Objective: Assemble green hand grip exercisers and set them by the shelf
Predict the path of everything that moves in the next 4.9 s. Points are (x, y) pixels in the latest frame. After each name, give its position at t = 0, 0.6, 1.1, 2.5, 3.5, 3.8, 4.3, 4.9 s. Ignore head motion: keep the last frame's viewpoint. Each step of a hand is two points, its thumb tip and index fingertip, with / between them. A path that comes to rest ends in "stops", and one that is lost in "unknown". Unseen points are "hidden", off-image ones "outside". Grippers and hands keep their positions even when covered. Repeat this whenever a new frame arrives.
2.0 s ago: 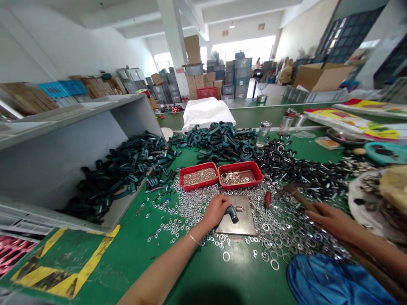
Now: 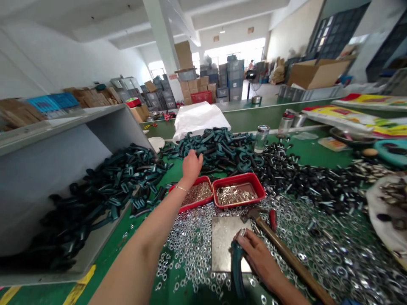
wooden-handled claw hammer: (280, 247) (280, 247) (280, 247) (280, 247) hidden hidden (272, 245) (272, 269)
green T-shaped grip handle: (237, 261) (248, 258) (250, 256) (233, 255) (232, 255) (233, 253) (238, 254) (239, 254)
green hooked grip handle: hidden (227, 257) (229, 247) (223, 241) (226, 237) (230, 232) stops
left hand: (201, 156)/(197, 154) (228, 231)/(234, 233) (233, 230)/(235, 229) (225, 197)/(225, 199) (229, 237)/(227, 239) (232, 238)/(229, 242) (243, 269)/(239, 247) (232, 262)/(235, 242)
right hand: (239, 236)/(236, 241) (244, 236)/(248, 245) (244, 235)/(248, 243) (229, 192)/(234, 192) (244, 232)/(247, 236) (243, 230)/(247, 236) (267, 240)/(270, 238) (265, 259)/(270, 266)

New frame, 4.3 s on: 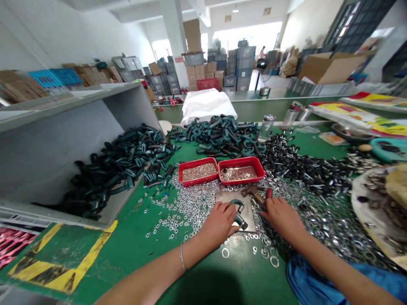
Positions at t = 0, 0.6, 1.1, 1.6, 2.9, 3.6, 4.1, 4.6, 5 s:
wooden-handled claw hammer: (267, 209) (266, 219) (316, 205) (315, 214) (315, 214) (315, 214) (315, 214) (322, 208) (327, 205)
green T-shaped grip handle: (237, 219) (238, 219) (222, 206) (223, 212) (224, 216) (224, 217) (225, 215) (227, 219) (227, 219)
green hooked grip handle: (233, 203) (232, 204) (233, 215) (237, 213) (235, 213) (237, 214) (234, 216) (239, 218) (239, 218)
left hand: (242, 225)/(240, 211) (233, 221)/(236, 209) (224, 209)/(224, 196) (227, 215)/(225, 205) (227, 201)/(224, 203) (226, 206)/(227, 204) (217, 203)/(221, 202) (194, 173)/(193, 174) (190, 169)/(192, 169)
right hand: (263, 209)/(266, 208) (261, 218)/(264, 224) (289, 194)/(291, 197) (268, 192)/(272, 190) (224, 176)/(226, 178) (229, 203)/(230, 205) (228, 204)/(229, 206) unknown

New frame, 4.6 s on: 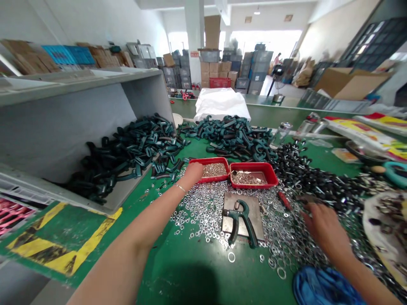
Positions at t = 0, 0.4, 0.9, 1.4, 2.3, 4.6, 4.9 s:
wooden-handled claw hammer: (336, 225) (338, 222) (272, 227) (270, 230) (272, 230) (329, 231) (339, 240)
green T-shaped grip handle: (235, 222) (235, 222) (235, 222) (234, 223) (233, 221) (119, 242) (119, 242)
green hooked grip handle: (247, 222) (247, 222) (247, 222) (248, 225) (247, 225) (135, 241) (135, 241)
left hand: (204, 170)/(203, 171) (201, 167)/(202, 166) (223, 188)/(224, 188) (238, 198)/(240, 201) (241, 198)/(240, 201) (195, 227)/(179, 209) (218, 202)/(210, 189)

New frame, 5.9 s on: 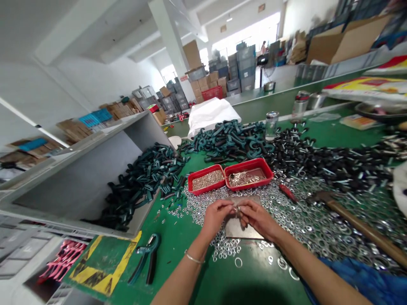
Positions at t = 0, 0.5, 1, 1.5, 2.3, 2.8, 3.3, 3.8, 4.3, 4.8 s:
green T-shaped grip handle: hidden hidden hidden hidden (232, 205) (238, 229) (228, 207) (227, 202) (225, 200) (231, 211)
small steel spring: (235, 208) (241, 208) (241, 213) (244, 203) (249, 203) (242, 209) (221, 190) (224, 194) stops
left hand: (231, 205)/(230, 204) (238, 207)/(236, 202) (240, 214)/(241, 210) (172, 196)/(178, 192) (237, 208)/(234, 200) (242, 213)/(243, 215) (229, 191)/(232, 192) (229, 195)/(231, 194) (228, 193)/(230, 195) (230, 194)/(233, 197)
right hand: (243, 207)/(241, 206) (247, 204)/(245, 205) (245, 207)/(244, 212) (245, 202)/(244, 198) (246, 200)/(246, 200) (244, 202)/(243, 206) (250, 189)/(249, 193) (235, 199)/(235, 203) (237, 210)/(230, 199) (284, 175)/(285, 172)

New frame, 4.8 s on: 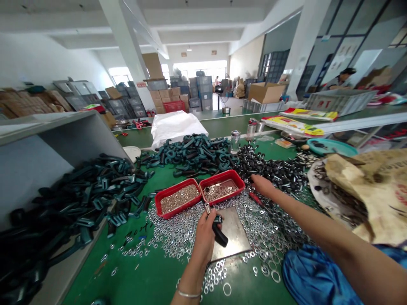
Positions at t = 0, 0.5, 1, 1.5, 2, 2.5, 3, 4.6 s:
green T-shaped grip handle: (218, 230) (220, 229) (217, 227) (215, 225) (214, 222) (220, 225) (220, 227) (218, 229)
small steel spring: (207, 208) (207, 212) (206, 208) (208, 208) (211, 211) (218, 215) (215, 214) (229, 221)
black adjustment knob screw: hidden (230, 210) (226, 219) (225, 221) (219, 222) (228, 230) (230, 228) hidden
left hand: (216, 210)/(217, 213) (215, 209)/(216, 213) (213, 209)/(215, 213) (215, 210)/(216, 211) (216, 213)/(217, 216) (221, 218)/(220, 223) (221, 217)/(222, 223) (222, 192)/(223, 193)
right hand: (252, 184)/(252, 182) (233, 211)/(232, 205) (228, 223)/(222, 217) (228, 226)/(223, 221) (222, 218)/(227, 234) (229, 221)/(232, 238) (230, 234)/(234, 239) (289, 216)/(285, 216)

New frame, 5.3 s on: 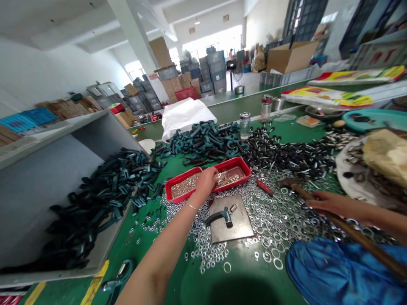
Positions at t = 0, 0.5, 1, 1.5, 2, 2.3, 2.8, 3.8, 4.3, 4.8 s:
wooden-handled claw hammer: (324, 211) (286, 218) (257, 203) (259, 209) (261, 211) (258, 221) (266, 210) (252, 202) stops
green T-shaped grip handle: (221, 215) (221, 215) (221, 215) (225, 215) (224, 216) (224, 218) (224, 215) (222, 220) (215, 231) hidden
small steel spring: (233, 208) (233, 208) (233, 208) (233, 208) (233, 208) (233, 208) (233, 208) (224, 215) (219, 220) hidden
left hand: (217, 175)/(220, 173) (217, 175)/(219, 175) (223, 183)/(221, 186) (226, 203)/(224, 208) (235, 227)/(218, 196) (234, 229)/(217, 196) (235, 229)/(216, 198) (237, 230)/(216, 208) (164, 180)/(171, 176) (166, 188)/(164, 187)
right hand: (307, 201)/(313, 207) (274, 213)/(274, 214) (250, 196)/(246, 195) (251, 198)/(247, 198) (255, 213)/(251, 211) (250, 222)/(253, 226) (258, 207)/(255, 206) (221, 212)/(221, 210) (214, 225)/(212, 226) unknown

